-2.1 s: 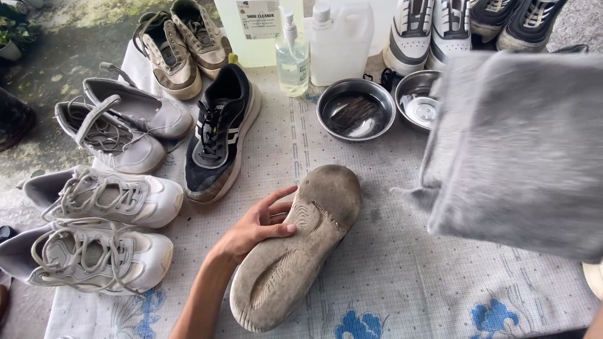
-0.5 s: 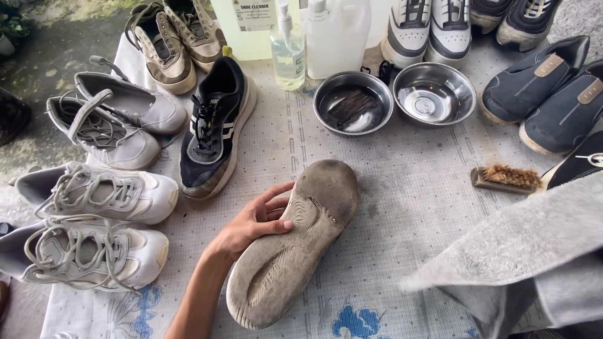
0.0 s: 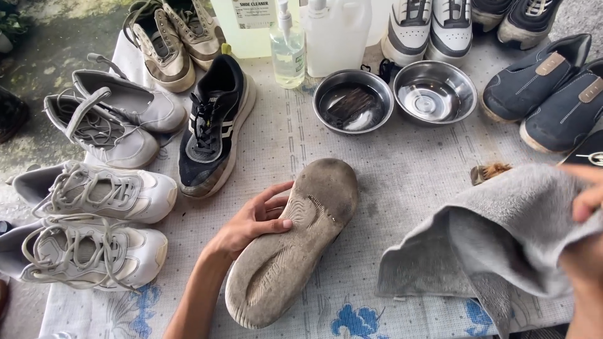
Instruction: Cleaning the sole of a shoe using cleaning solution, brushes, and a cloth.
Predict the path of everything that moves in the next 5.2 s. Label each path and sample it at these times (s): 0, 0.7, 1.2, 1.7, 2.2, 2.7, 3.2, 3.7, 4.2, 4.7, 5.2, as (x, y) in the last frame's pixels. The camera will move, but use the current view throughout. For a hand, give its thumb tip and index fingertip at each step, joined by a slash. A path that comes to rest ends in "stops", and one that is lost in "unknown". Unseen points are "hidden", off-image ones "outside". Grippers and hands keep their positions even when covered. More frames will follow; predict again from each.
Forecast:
sneaker with worn grey sole: (292, 242) (294, 243) (293, 243) (300, 251) (302, 257) (300, 258) (301, 259) (299, 256) (303, 260) (308, 259) (309, 259)
grey microfiber cloth: (495, 240) (437, 244) (457, 236) (528, 222) (415, 235) (416, 238) (419, 244) (411, 247) (401, 241) (431, 227) (409, 230)
left hand: (289, 224)/(298, 185) (290, 226)/(300, 187) (290, 226)/(299, 185) (298, 232)/(311, 193) (305, 239)/(317, 198) (306, 240)/(319, 198) (307, 242)/(318, 200) (306, 237)/(319, 196) (310, 238)/(321, 224) (309, 245)/(318, 207) (312, 246)/(319, 207)
right hand: (549, 219)/(584, 224) (381, 284)/(405, 245) (420, 223)/(425, 236) (548, 163)/(549, 152) (347, 202)/(347, 191) (359, 231)/(348, 204) (354, 238)/(357, 211) (364, 212)/(343, 210) (358, 200)/(318, 203) (394, 182)/(377, 184) (362, 181)/(335, 183)

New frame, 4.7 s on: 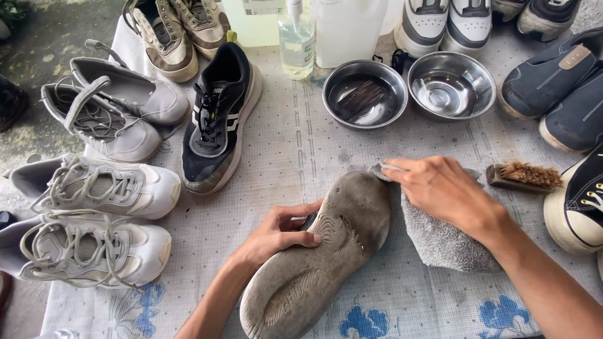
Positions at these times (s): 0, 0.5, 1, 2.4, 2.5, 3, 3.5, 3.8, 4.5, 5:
sneaker with worn grey sole: (317, 258) (317, 259) (317, 256) (325, 247) (327, 249) (314, 233) (320, 235) (320, 245) (324, 246) (330, 247)
grey microfiber cloth: (445, 226) (422, 230) (447, 250) (420, 257) (420, 260) (396, 281) (421, 261) (407, 239) (411, 261) (469, 266)
left hand: (318, 244)/(326, 204) (320, 245)/(327, 204) (318, 239)/(330, 205) (308, 253)/(317, 193) (311, 253)/(316, 184) (296, 235)/(298, 178) (306, 235)/(306, 178) (316, 238)/(316, 184) (318, 238)/(320, 184) (324, 238)/(329, 185)
right hand: (407, 179)/(388, 180) (373, 178)/(344, 179) (421, 200)/(397, 181) (415, 184)/(391, 155) (418, 190)/(397, 161) (398, 234)/(381, 209) (432, 202)/(410, 182) (376, 177)/(354, 150) (369, 216)/(344, 193) (433, 194)/(400, 176)

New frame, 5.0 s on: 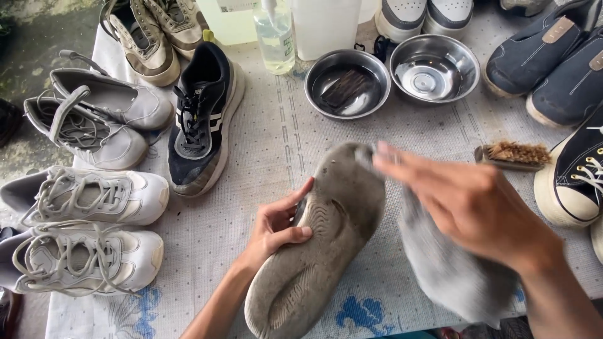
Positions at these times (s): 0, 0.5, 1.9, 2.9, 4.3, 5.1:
sneaker with worn grey sole: (317, 240) (301, 231) (312, 242) (298, 232) (297, 230) (295, 227)
grey microfiber cloth: (450, 250) (429, 243) (407, 232) (401, 278) (479, 259) (492, 213)
left hand: (309, 232)/(313, 179) (288, 225)/(287, 171) (306, 230)/(307, 181) (282, 221)/(285, 170) (288, 208)/(289, 168) (285, 206)/(286, 165)
right hand: (411, 181)/(377, 164) (398, 212)/(352, 218) (375, 176)/(356, 166) (386, 206)/(364, 189) (440, 179)/(420, 162) (425, 177)/(413, 148)

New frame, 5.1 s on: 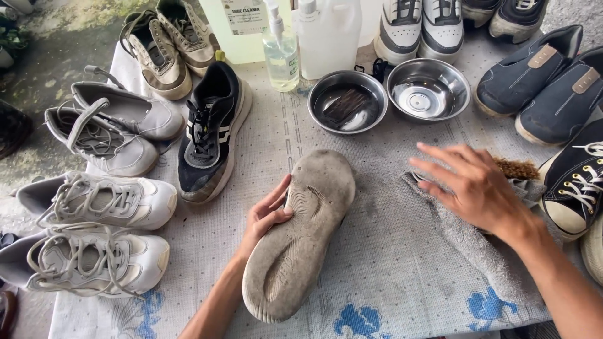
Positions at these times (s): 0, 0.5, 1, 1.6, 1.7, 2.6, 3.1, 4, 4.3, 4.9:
dark scrub brush with white bristles: (347, 105) (345, 107) (344, 95) (354, 73) (354, 72) stops
right hand: (422, 190)/(411, 162) (358, 113)/(341, 99) (353, 110)/(334, 80) (352, 93)/(352, 56) (354, 92)/(353, 56) (350, 93)/(349, 55) stops

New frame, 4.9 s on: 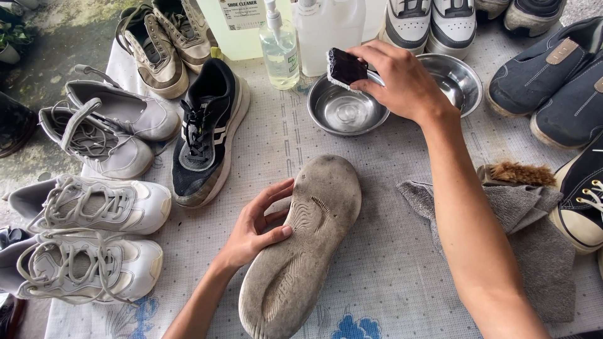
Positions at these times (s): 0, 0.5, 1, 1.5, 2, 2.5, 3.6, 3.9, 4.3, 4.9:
dark scrub brush with white bristles: (351, 68) (350, 69) (350, 71) (346, 51) (350, 40) (366, 19) (349, 80) (352, 37) (345, 70) (368, 46)
right hand: (352, 89)/(347, 49) (351, 88)/(348, 52) (351, 89)/(346, 52) (346, 67)/(350, 32) (348, 57)/(357, 23) (365, 37)/(364, 9) (357, 95)/(349, 64) (352, 71)/(349, 45) (351, 75)/(358, 65) (366, 64)/(368, 34)

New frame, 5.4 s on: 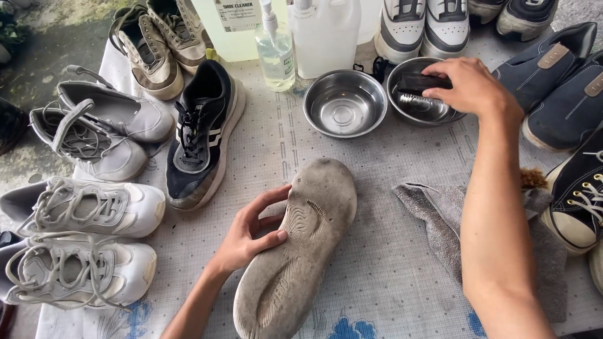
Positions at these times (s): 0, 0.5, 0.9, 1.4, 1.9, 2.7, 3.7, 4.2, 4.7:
dark scrub brush with white bristles: (422, 86) (423, 90) (428, 71) (446, 32) (450, 27) (449, 25) (448, 26) (447, 28) (440, 40)
right hand: (425, 96)/(424, 71) (425, 99)/(427, 75) (426, 85)/(436, 59) (436, 55)/(459, 20) (443, 50)/(466, 14) (443, 48)/(465, 12) (441, 51)/(463, 13) (441, 53)/(459, 15) (438, 57)/(454, 23)

